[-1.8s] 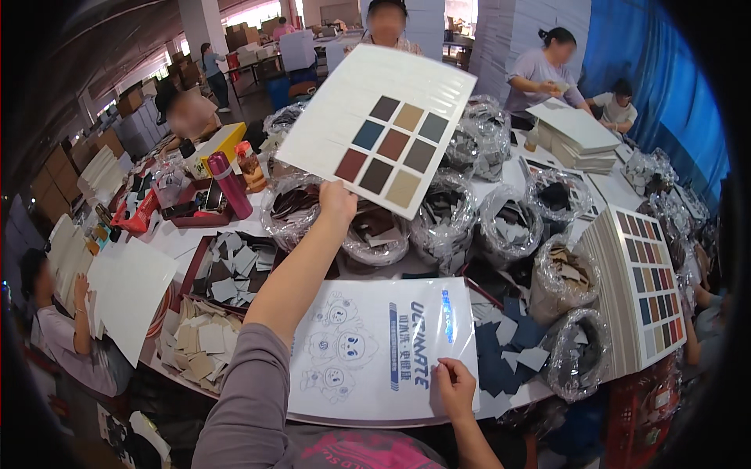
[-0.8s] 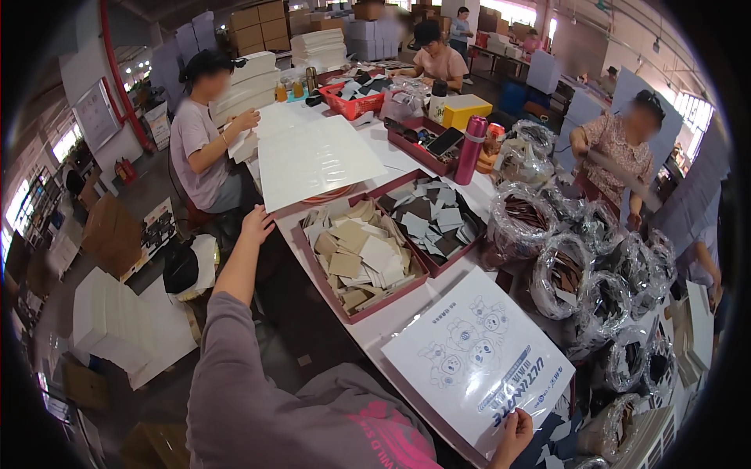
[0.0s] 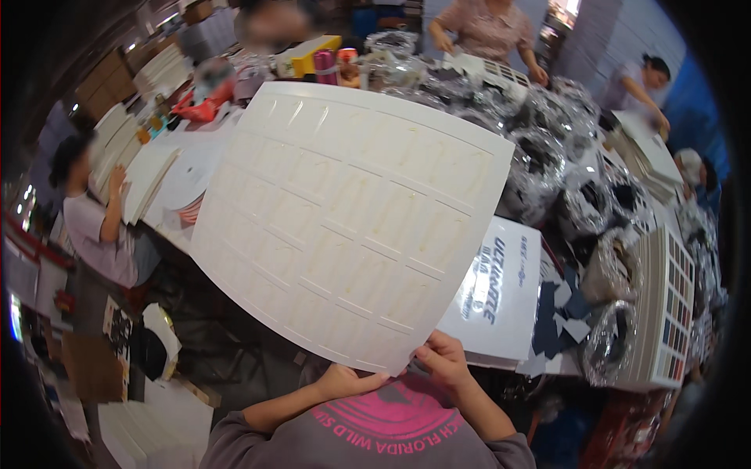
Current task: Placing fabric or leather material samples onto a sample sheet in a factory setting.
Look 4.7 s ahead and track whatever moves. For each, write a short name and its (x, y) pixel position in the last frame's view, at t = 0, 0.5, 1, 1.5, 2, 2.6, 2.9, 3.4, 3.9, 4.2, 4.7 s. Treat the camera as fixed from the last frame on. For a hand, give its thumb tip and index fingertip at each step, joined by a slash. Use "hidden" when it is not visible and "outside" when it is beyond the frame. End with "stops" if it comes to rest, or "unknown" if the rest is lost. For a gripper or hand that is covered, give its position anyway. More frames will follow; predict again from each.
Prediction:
white sample sheet: (352, 217) (437, 286) (457, 276) stops
dark gray swatch: hidden hidden (621, 323) (639, 339) (473, 342) (455, 333) stops
beige swatch: hidden hidden hidden hidden (281, 220) (418, 357) (426, 360) (395, 333) (364, 304) (371, 307) (375, 307)
left hand: (385, 378)/(393, 355) (339, 346)/(352, 336) (397, 342)/(407, 351) (370, 331)/(382, 329) (276, 235)/(277, 229) (405, 356)/(412, 352) (412, 360)/(415, 357) (410, 360)/(414, 357) (350, 305)/(349, 300) (356, 303)/(353, 300) (360, 309)/(355, 300)
right hand: (421, 351)/(408, 331) (513, 363)/(508, 348) (616, 346)/(621, 329) (638, 345)/(643, 341) (492, 346)/(490, 340) (470, 335)/(471, 335) (467, 335)/(470, 334) (464, 336)/(477, 327) (470, 342)/(477, 327) (470, 342)/(473, 330) (466, 343)/(467, 333)

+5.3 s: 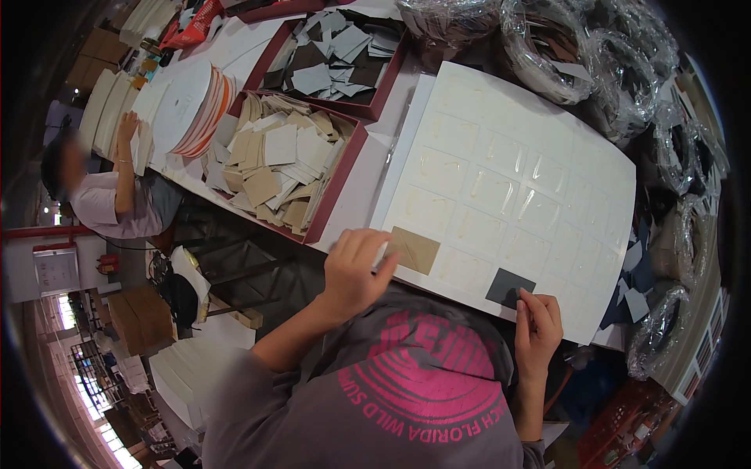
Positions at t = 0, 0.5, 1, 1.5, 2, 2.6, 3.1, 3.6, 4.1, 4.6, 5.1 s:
dark brown swatch: hidden hidden hidden (358, 91) (420, 213) (428, 213) (428, 213) (437, 209) (431, 207) stops
tan swatch: hidden hidden hidden (692, 231) (659, 256) (613, 269) (588, 272) (580, 268) (530, 252) stops
left hand: (394, 258)/(386, 232) (402, 184)/(405, 172) (347, 82)/(345, 77) (350, 87)/(347, 88) (402, 206)/(398, 203) (412, 206)/(406, 205) (404, 213)/(403, 195) (431, 267)/(431, 214) (452, 291)/(454, 234) (486, 326)/(505, 265) (500, 319)/(511, 263)
right hand: (523, 304)/(525, 292) (523, 301)/(526, 288) (647, 267)/(651, 260) (690, 244)/(693, 247) (664, 277)/(675, 268) (621, 290)/(627, 277) (601, 290)/(605, 276) (592, 286)/(596, 277) (546, 263)/(546, 263) (537, 265)/(549, 254) (534, 264)/(554, 248)

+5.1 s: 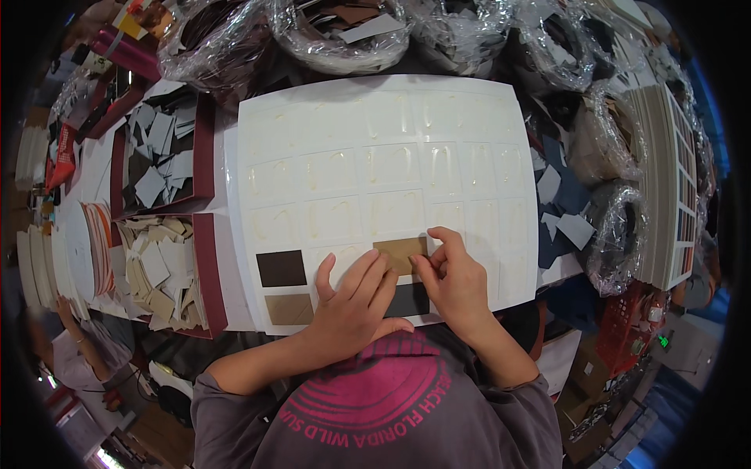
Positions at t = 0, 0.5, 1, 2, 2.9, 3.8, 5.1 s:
burgundy swatch: hidden hidden hidden hidden (310, 240) (368, 258) (267, 262)
left hand: (407, 328)/(391, 271) (414, 316)/(411, 261) (244, 60)/(244, 52) (203, 6)/(202, 2) (302, 229)/(314, 220) (345, 253)/(348, 244) (253, 269)/(254, 252)
right hand: (420, 258)/(434, 233) (554, 56)/(556, 49) (574, 52)/(577, 55) (423, 224)/(426, 217) (426, 213)/(426, 212) (419, 213)/(429, 203) (425, 226)/(420, 211)

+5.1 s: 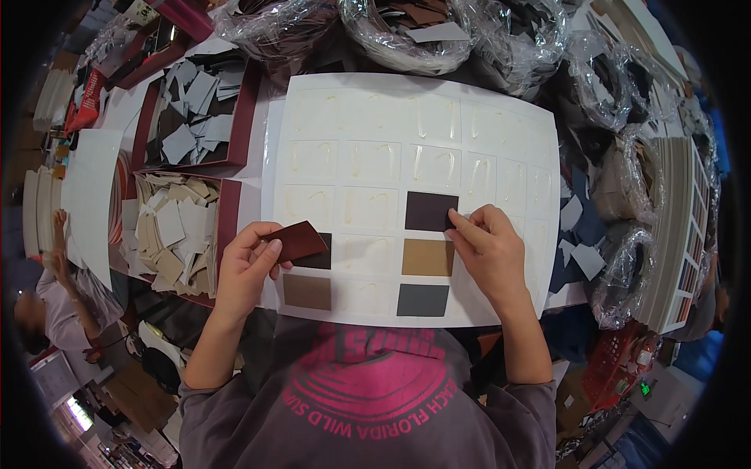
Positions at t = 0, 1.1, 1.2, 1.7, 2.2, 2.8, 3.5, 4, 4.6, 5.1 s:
burgundy swatch: (295, 242) (316, 204) (316, 204) (309, 207) stops
reddish brown swatch: hidden hidden hidden hidden hidden (390, 33) (303, 270) (305, 314) (326, 323) (342, 330)
olive gray swatch: hidden hidden hidden hidden hidden (522, 19) (435, 193) (372, 298) (369, 294) (367, 300)
left hand: (279, 246)/(282, 230) (297, 204)/(291, 191) (294, 205)/(287, 188) (347, 271)/(323, 210) (378, 94)/(374, 78) (361, 42)/(368, 27) (290, 255)/(291, 217) (291, 298)/(296, 295) (328, 337)/(326, 333) (323, 323)/(326, 322)
right hand: (456, 233)/(454, 217) (466, 236)/(466, 214) (465, 235)/(466, 213) (464, 234)/(465, 214) (459, 211)/(461, 191) (524, 33)/(517, 22) (463, 215)/(463, 194) (392, 297)/(394, 292) (388, 294)/(401, 275) (400, 293)/(413, 283)

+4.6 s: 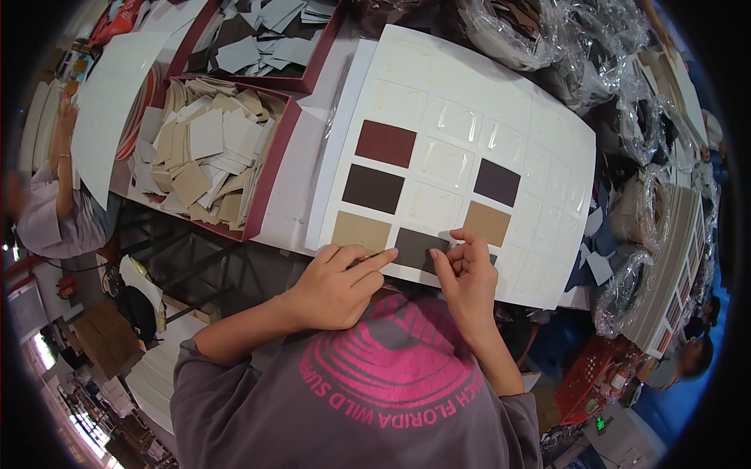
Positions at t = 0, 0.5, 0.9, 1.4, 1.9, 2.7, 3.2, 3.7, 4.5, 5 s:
reddish brown swatch: (388, 271) (406, 279) (438, 212) (439, 204) (445, 200) (451, 214) stops
navy blue swatch: hidden hidden hidden hidden hidden (605, 223) (562, 192) (464, 155) (479, 144) (516, 184)
left hand: (364, 292)/(365, 286) (370, 273)/(375, 271) (379, 237)/(388, 224) (394, 253)/(403, 216) (406, 258)/(409, 214) (419, 267)/(432, 215) (422, 280)/(435, 229) (403, 239)/(408, 203) (422, 255)/(419, 183) (439, 232)/(451, 171)
right hand: (437, 255)/(452, 238) (451, 255)/(466, 246) (454, 226)/(456, 227) (455, 216)/(456, 217) (449, 216)/(467, 201) (599, 226)/(605, 214) (539, 209)/(562, 189) (465, 178)/(464, 176) (460, 179)/(478, 160) (561, 234)/(574, 227)

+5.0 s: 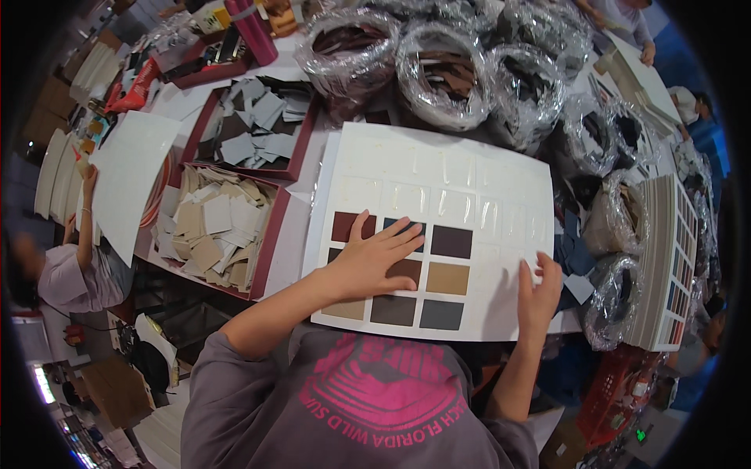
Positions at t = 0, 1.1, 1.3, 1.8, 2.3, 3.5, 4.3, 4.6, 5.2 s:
white sample sheet: (439, 229) (457, 139) (490, 58) (453, 15) outside stops
white sample sheet: (129, 178) (129, 178) (129, 178) (129, 178) (129, 178) (214, 207) (430, 230) stops
left hand: (408, 283)/(412, 231) (313, 201)/(310, 174) (368, 95)/(365, 82) (460, 51)/(466, 56) (209, 151)/(220, 145) (279, 322)/(255, 284) (351, 322)/(362, 322) (355, 339)/(348, 336) (286, 306)/(285, 304)
right hand: (526, 265)/(540, 256) (563, 319)/(581, 302) (477, 458)/(457, 450) (463, 440)/(445, 424) (487, 426)/(492, 415) (277, 263)/(259, 250) (574, 301)/(578, 291) (616, 283)/(620, 276) (633, 290)/(635, 292)

